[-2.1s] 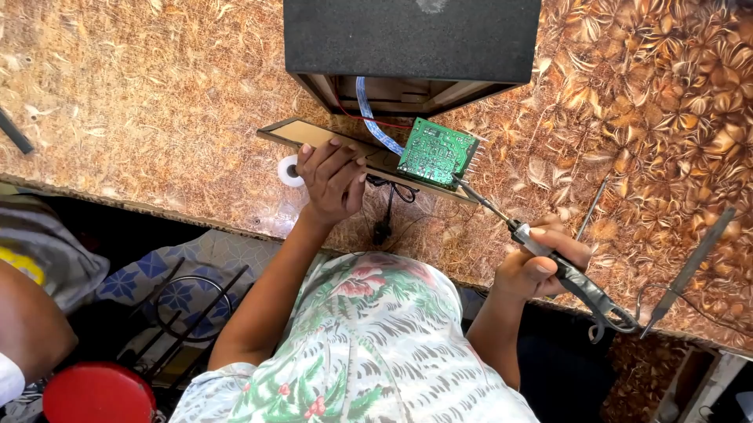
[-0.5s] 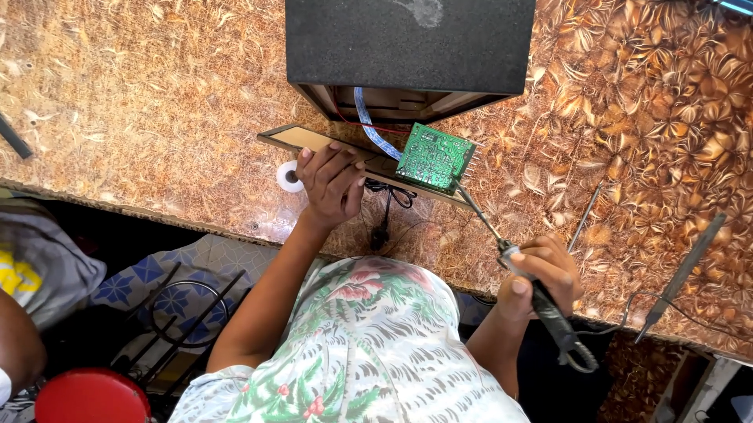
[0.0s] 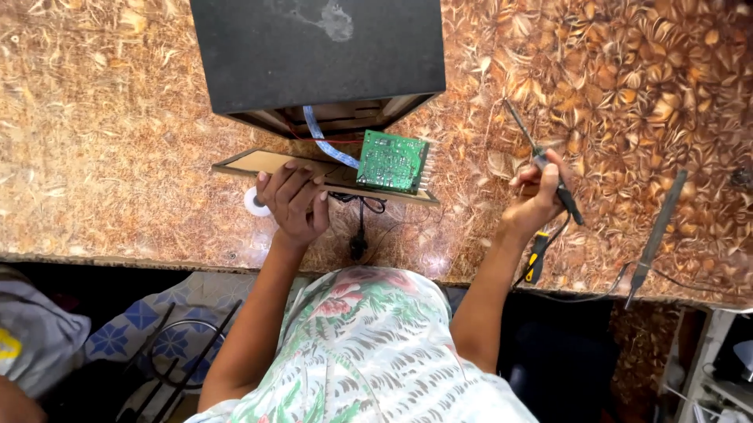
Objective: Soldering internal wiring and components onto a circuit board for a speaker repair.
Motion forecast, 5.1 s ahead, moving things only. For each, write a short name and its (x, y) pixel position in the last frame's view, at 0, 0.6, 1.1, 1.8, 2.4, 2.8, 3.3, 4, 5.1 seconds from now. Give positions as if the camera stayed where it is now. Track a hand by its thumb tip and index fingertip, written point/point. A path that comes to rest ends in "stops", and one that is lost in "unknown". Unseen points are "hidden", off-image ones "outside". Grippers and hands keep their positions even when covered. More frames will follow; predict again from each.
soldering iron with black taped handle: (545, 165) (533, 168) (527, 172) (548, 199) (517, 208) (507, 211) (503, 212) (498, 214) (509, 216)
right hand: (549, 168)/(551, 155) (549, 175)/(542, 160) (536, 176)/(534, 164) (572, 206)/(562, 200) (538, 204)/(538, 211) (528, 210)/(532, 219) (524, 212)/(530, 222) (516, 219)/(526, 222) (531, 213)/(536, 224)

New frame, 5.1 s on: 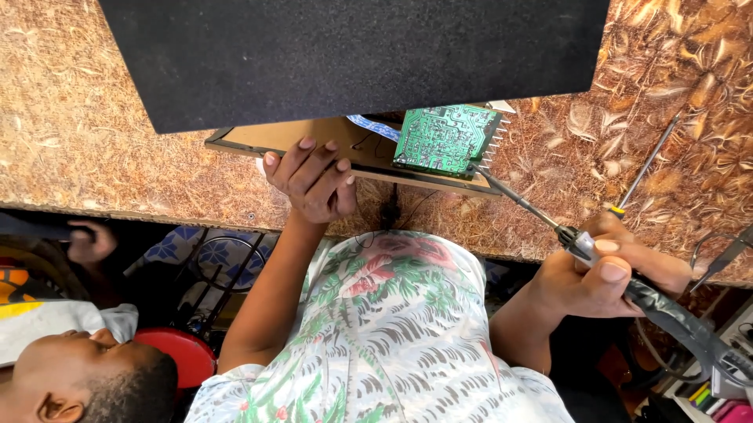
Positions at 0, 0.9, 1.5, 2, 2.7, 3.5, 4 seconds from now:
soldering iron with black taped handle: (585, 248) (579, 242) (591, 239) (587, 234) (598, 237) (596, 239) (575, 245)
right hand: (622, 258)/(622, 263) (614, 255)/(613, 257) (631, 249)/(630, 254) (622, 243)/(616, 245) (637, 245)/(638, 250) (635, 248)/(640, 254) (611, 262)/(615, 260)

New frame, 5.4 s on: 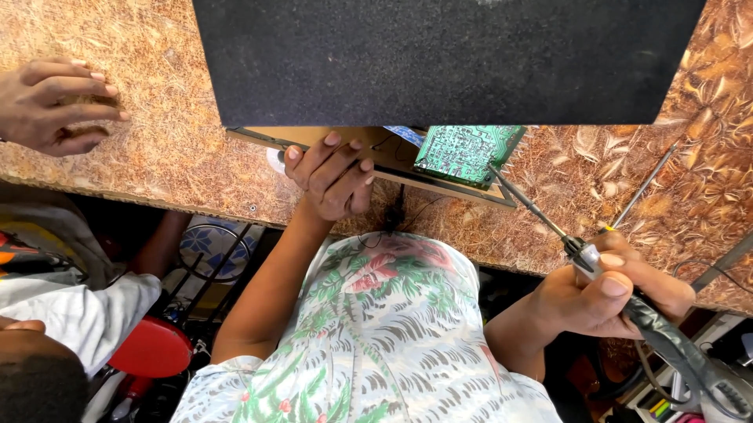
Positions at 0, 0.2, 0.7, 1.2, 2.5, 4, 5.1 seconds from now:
soldering iron with black taped handle: (589, 261) (601, 268) (598, 258) (598, 254) (606, 251) (594, 256) (612, 255)
right hand: (625, 279)/(626, 278) (637, 287)/(633, 282) (637, 273)/(629, 276) (640, 271)/(632, 270) (645, 262)/(635, 262) (632, 274)/(629, 272) (650, 272)/(646, 264)

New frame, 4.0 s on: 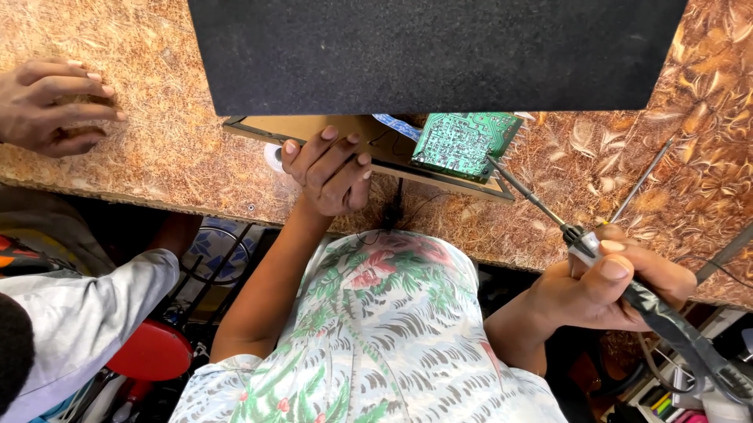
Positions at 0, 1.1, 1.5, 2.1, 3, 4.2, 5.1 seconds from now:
soldering iron with black taped handle: (587, 249) (605, 248) (603, 243) (606, 244) (593, 243) (597, 241) (607, 240)
right hand: (624, 265)/(622, 264) (642, 263)/(639, 255) (640, 255)/(637, 254) (644, 257)/(634, 255) (632, 260)/(625, 258) (633, 256)/(628, 255) (642, 255)/(635, 251)

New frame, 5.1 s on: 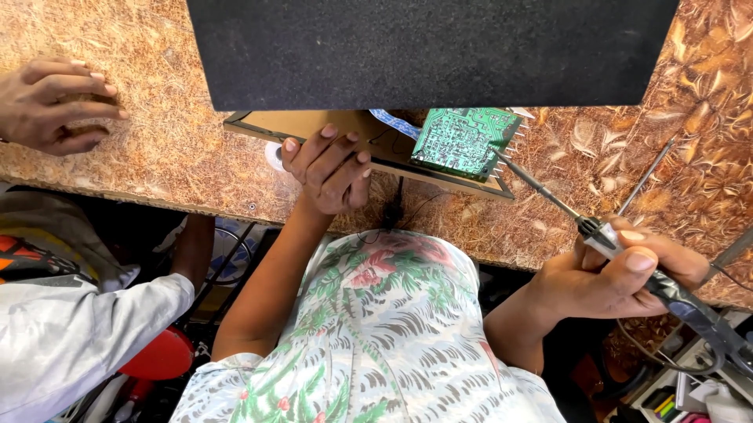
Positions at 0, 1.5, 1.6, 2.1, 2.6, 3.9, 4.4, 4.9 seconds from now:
soldering iron with black taped handle: (605, 240) (596, 239) (596, 239) (593, 240) (690, 265) (651, 176) (639, 190) (673, 236)
right hand: (639, 255)/(633, 251) (631, 255)/(626, 251) (631, 255)/(628, 249) (630, 257)/(628, 250) (725, 299)/(699, 270) (609, 195)/(626, 185) (597, 197)/(618, 194) (660, 257)/(659, 255)

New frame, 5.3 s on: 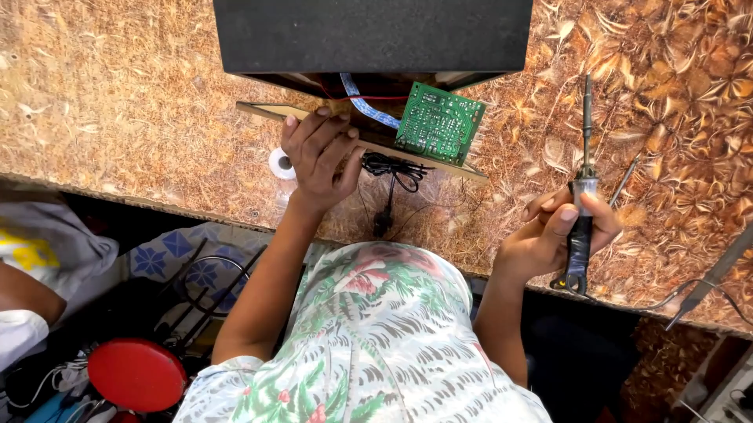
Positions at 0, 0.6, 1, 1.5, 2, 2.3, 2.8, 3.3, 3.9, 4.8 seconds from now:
soldering iron with black taped handle: (585, 190) (596, 186) (607, 189) (608, 224) (489, 255) (493, 260) (520, 289) (523, 298) (602, 241) (589, 175)
wooden speaker panel with green circuit board: (366, 139) (365, 134) (365, 134) (365, 134) (365, 134) (365, 134) (365, 134) (365, 134) (363, 133) (376, 150)
white spool of solder wire: (284, 162) (284, 162) (283, 161) (321, 209) (406, 230) (403, 227) (400, 238) (396, 245) (376, 194) (424, 150)
left hand: (358, 143)/(354, 138) (300, 167)/(268, 156) (307, 154)/(276, 138) (353, 201)/(305, 168) (436, 245)/(434, 177) (438, 254)/(415, 160) (429, 272)/(442, 227) (433, 276)/(428, 271) (419, 170)/(409, 171) (450, 146)/(442, 126)
right hand: (573, 209)/(585, 207) (585, 202)/(596, 197) (598, 203)/(609, 198) (597, 246)/(617, 236) (439, 250)/(454, 253) (458, 259)/(457, 247) (462, 265)/(479, 282) (465, 282)/(482, 295) (586, 276)/(629, 235) (619, 185)/(601, 180)

